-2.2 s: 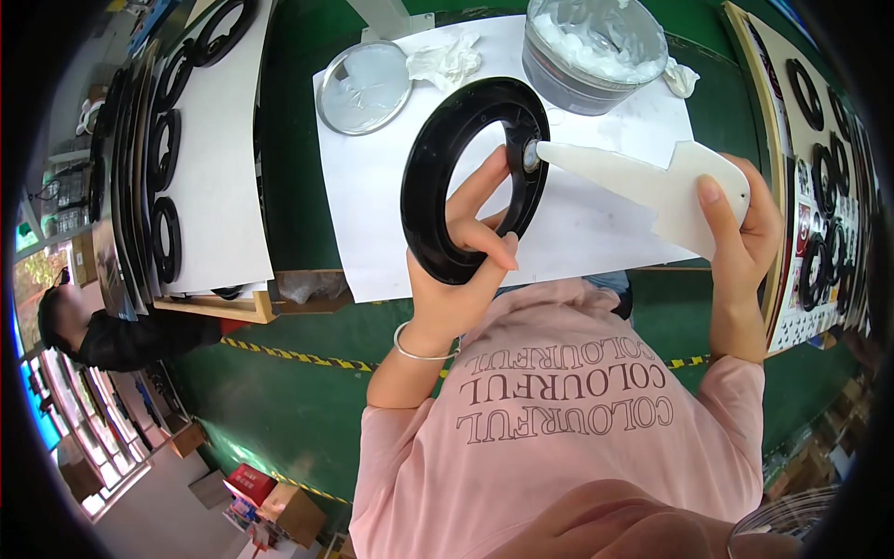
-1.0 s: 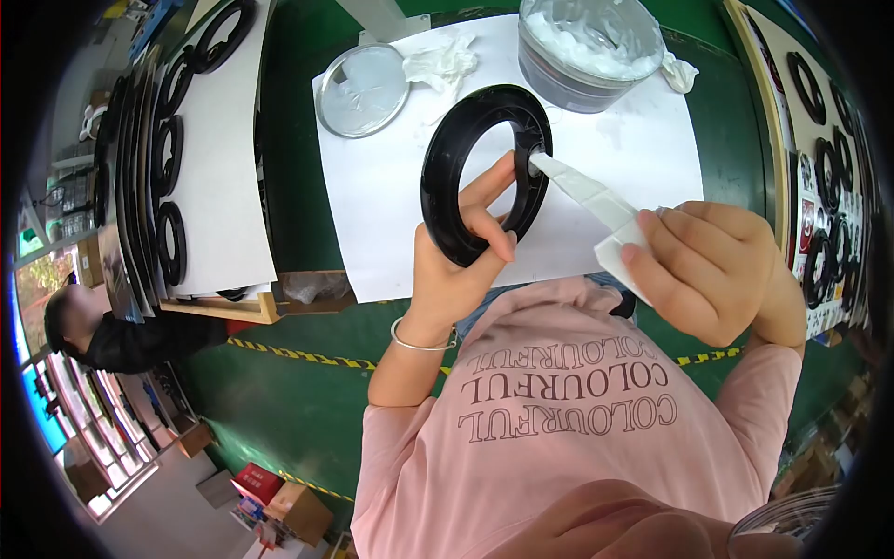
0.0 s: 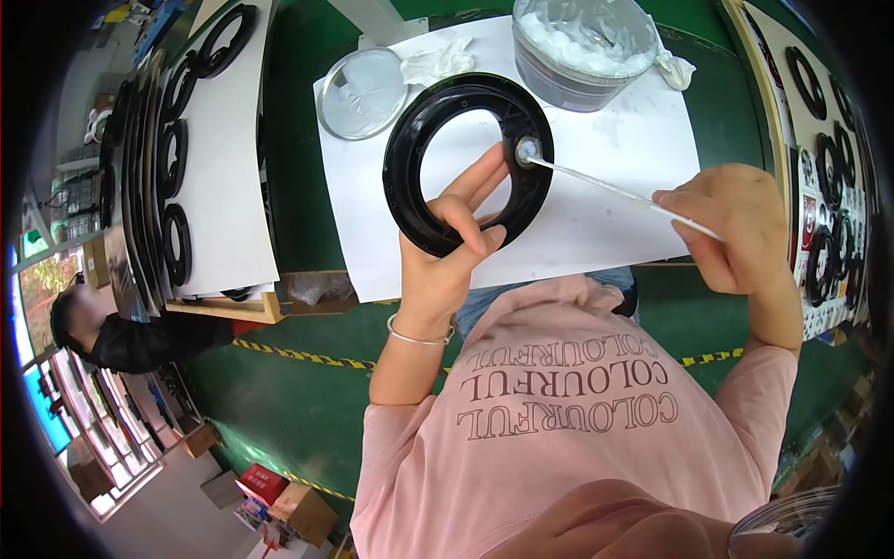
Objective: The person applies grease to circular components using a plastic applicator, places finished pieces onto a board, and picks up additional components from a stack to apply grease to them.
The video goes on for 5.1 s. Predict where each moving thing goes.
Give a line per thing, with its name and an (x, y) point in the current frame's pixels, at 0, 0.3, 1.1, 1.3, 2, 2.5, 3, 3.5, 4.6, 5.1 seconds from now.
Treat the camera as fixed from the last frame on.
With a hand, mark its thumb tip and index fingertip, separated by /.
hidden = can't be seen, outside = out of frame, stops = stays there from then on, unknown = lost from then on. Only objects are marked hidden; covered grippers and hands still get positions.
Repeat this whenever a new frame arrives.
white plastic applicator: (629, 197) (644, 183) (699, 118) (734, 125) (697, 95) (678, 48) (724, 100) (703, 159) (675, 148) (695, 149)
black plastic ring with brass insert: (468, 165) (473, 165) (453, 164) (468, 154) (469, 163) (466, 168) (458, 169) (489, 172) stops
left hand: (503, 238)/(480, 248) (503, 237)/(481, 247) (471, 236)/(430, 237) (486, 229)/(443, 226) (481, 233)/(442, 232) (482, 242)/(439, 240) (474, 240)/(434, 241) (511, 251)/(472, 249) (520, 260)/(481, 257) (510, 257)/(473, 253)
right hand: (681, 218)/(675, 206) (687, 193)/(682, 172) (725, 166)/(712, 153) (759, 177)/(753, 161) (729, 158)/(728, 132) (720, 102)/(696, 76) (747, 162)/(727, 138) (767, 135)/(754, 109) (720, 107)/(701, 93) (749, 124)/(738, 96)

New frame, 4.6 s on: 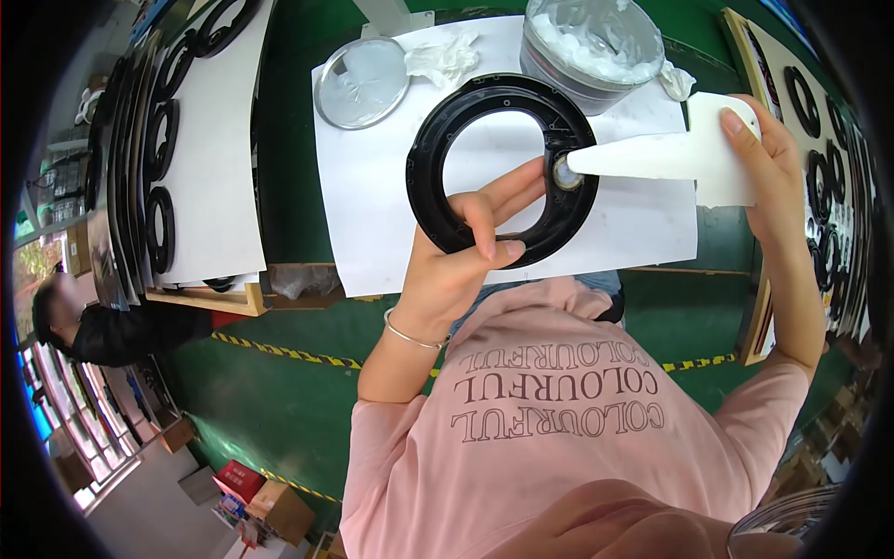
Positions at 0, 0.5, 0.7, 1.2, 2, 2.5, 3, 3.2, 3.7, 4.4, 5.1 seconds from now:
white plastic applicator: (677, 155) (696, 157) (719, 132) (665, 161) (666, 150) (668, 158) (678, 153) (674, 164) (659, 189) (645, 188) (687, 111)
black plastic ring with brass insert: (501, 170) (495, 169) (502, 169) (497, 168) (499, 170) (500, 171) (497, 173) (497, 171) (488, 165) (479, 167) (468, 163)
left hand: (523, 257)/(485, 252) (513, 253)/(477, 247) (495, 235)/(459, 228) (503, 240)/(466, 231) unknown
right hand: (724, 119)/(705, 105) (751, 138)/(740, 110) (782, 134)/(775, 103) (718, 121)/(700, 102) (719, 119)/(703, 103) (724, 120)/(709, 103) (732, 123)/(716, 106) (728, 149)/(719, 126) (721, 217)/(713, 199) (709, 210)/(698, 189) (756, 134)/(747, 105)

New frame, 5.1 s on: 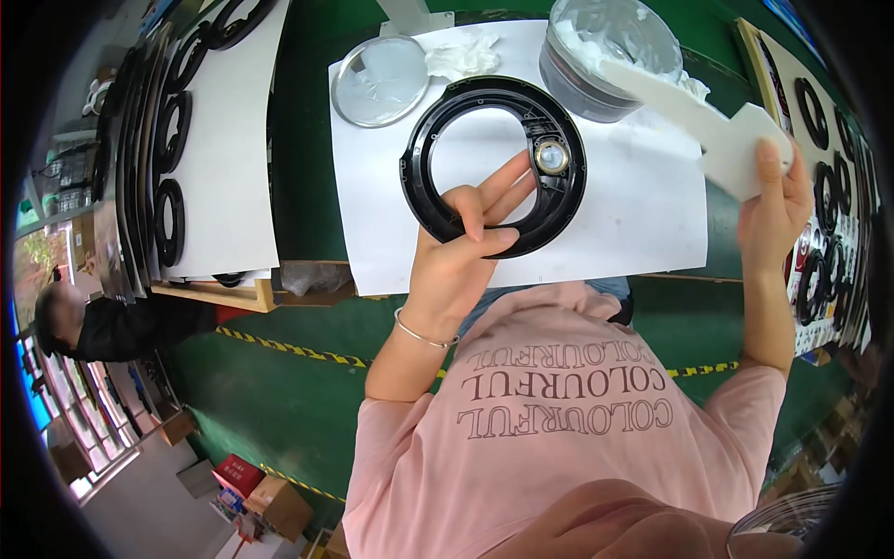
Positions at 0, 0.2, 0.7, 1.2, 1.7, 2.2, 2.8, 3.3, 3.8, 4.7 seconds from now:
white plastic applicator: (704, 123) (698, 95) (742, 145) (717, 119) (708, 122) (716, 119) (692, 182) (683, 181) (676, 184) (687, 193)
black plastic ring with brass insert: (493, 166) (497, 169) (489, 159) (438, 187) (441, 181) (446, 177) (493, 197) (501, 179) (506, 178) (524, 176)
left hand: (509, 243)/(472, 236) (507, 242)/(465, 237) (493, 227)/(457, 223) (471, 240)/(439, 242) (472, 234)/(439, 232) (474, 236)/(445, 227) (513, 269)/(472, 262) (516, 261)/(481, 253) (531, 264)/(499, 262) (546, 265)/(517, 263)
right hand: (770, 148)/(762, 119) (736, 157)/(728, 134) (760, 213)/(758, 198) (766, 165)/(773, 146) (771, 151)/(763, 136) (767, 140)/(763, 125) (755, 160)/(740, 136) (742, 159)/(729, 137) (734, 162)/(722, 143) (744, 172)/(732, 152)

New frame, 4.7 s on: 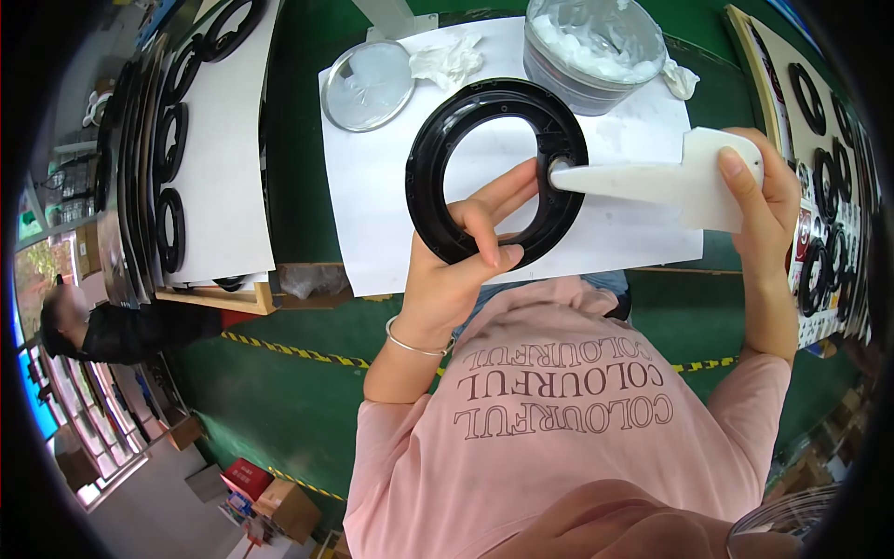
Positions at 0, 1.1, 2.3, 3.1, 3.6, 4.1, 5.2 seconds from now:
white plastic applicator: (668, 182) (720, 58) (685, 53) (711, 64) (709, 64) (714, 64) (732, 72)
black plastic ring with brass insert: (496, 173) (671, 182) (789, 172) hidden hidden hidden hidden
left hand: (521, 261)/(490, 260) (592, 261)/(583, 211) (813, 193)/(794, 136) (834, 185)/(809, 129) (834, 197)/(818, 140) (758, 330)/(782, 293) (157, 220)/(152, 212)
right hand: (727, 156)/(715, 137) (753, 77)/(736, 60) (719, 67)/(703, 56) (739, 69)/(721, 56) (738, 70)/(720, 57) (741, 84)/(729, 69) (748, 86)/(741, 76)

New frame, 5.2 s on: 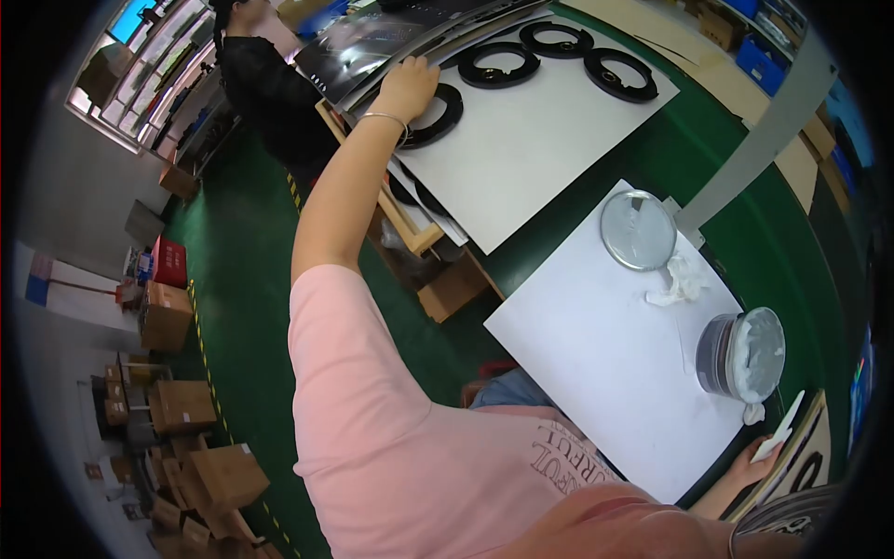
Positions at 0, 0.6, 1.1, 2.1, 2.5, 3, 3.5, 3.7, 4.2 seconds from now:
white plastic applicator: (781, 430) (798, 430) (794, 384) (790, 409) (712, 463) (703, 464) (759, 419) (738, 445) (760, 443)
black plastic ring with brass insert: (423, 115) (557, 227) (616, 361) (672, 379) (679, 381) (676, 380) (673, 366) (673, 356) (666, 366)
left hand: (426, 83)/(430, 73) (523, 196)/(530, 195) (592, 381)/(616, 336) (639, 390)/(660, 361) (652, 390)/(665, 365) (650, 395)/(662, 367) (639, 401)/(649, 368) (642, 393)/(643, 362) (633, 399)/(635, 366)
right hand: (780, 446)/(782, 437) (794, 443)/(797, 433) (815, 379)/(828, 362) (805, 439)/(815, 427) (718, 502)/(726, 502) (706, 503)/(709, 505) (757, 456)/(763, 444) (725, 480)/(730, 467) (761, 472)/(771, 460)

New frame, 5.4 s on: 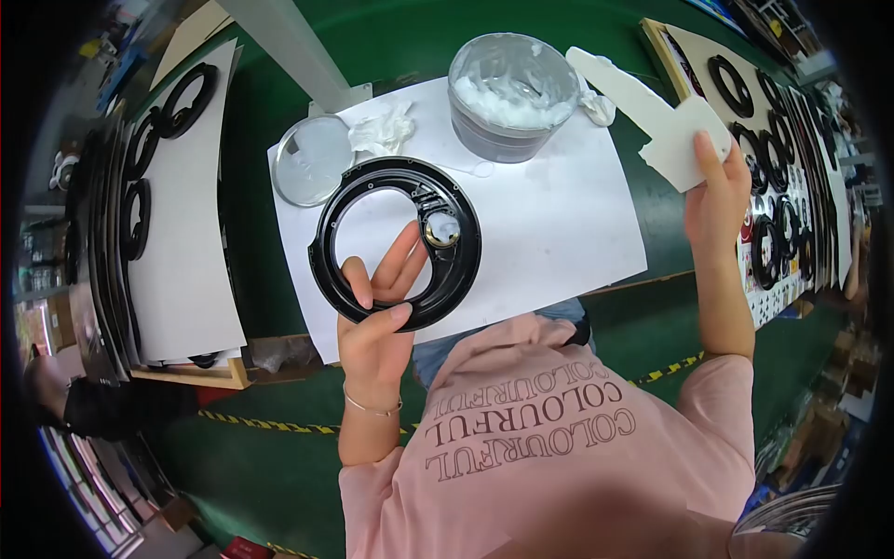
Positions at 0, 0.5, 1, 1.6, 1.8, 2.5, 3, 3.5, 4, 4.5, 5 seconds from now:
white plastic applicator: (657, 119) (544, 20) outside (586, 225) (597, 231) (587, 224) (568, 237) (582, 225) (584, 210) (593, 185) (584, 197)
black plastic ring with brass insert: (395, 243) (394, 241) (378, 239) (398, 236) (405, 239) (414, 248) (417, 241) (417, 236) (417, 229) stops
left hand: (406, 312)/(363, 298) (403, 305)/(364, 293) (389, 300)/(351, 290) (429, 296)/(388, 296) (439, 300)/(400, 304) (445, 303)/(416, 319) (447, 297)/(419, 311) (450, 294)/(418, 304) (453, 286)/(416, 294) (443, 279)/(402, 283) (454, 283)/(416, 288)
right hand: (703, 134)/(694, 115) outside outside (652, 248)/(654, 238) (655, 246)/(649, 237) (640, 227)/(641, 214) (635, 251)/(621, 239) (645, 245)/(630, 228) (633, 198)/(628, 180) (643, 171)/(628, 154) (633, 176)/(627, 162)

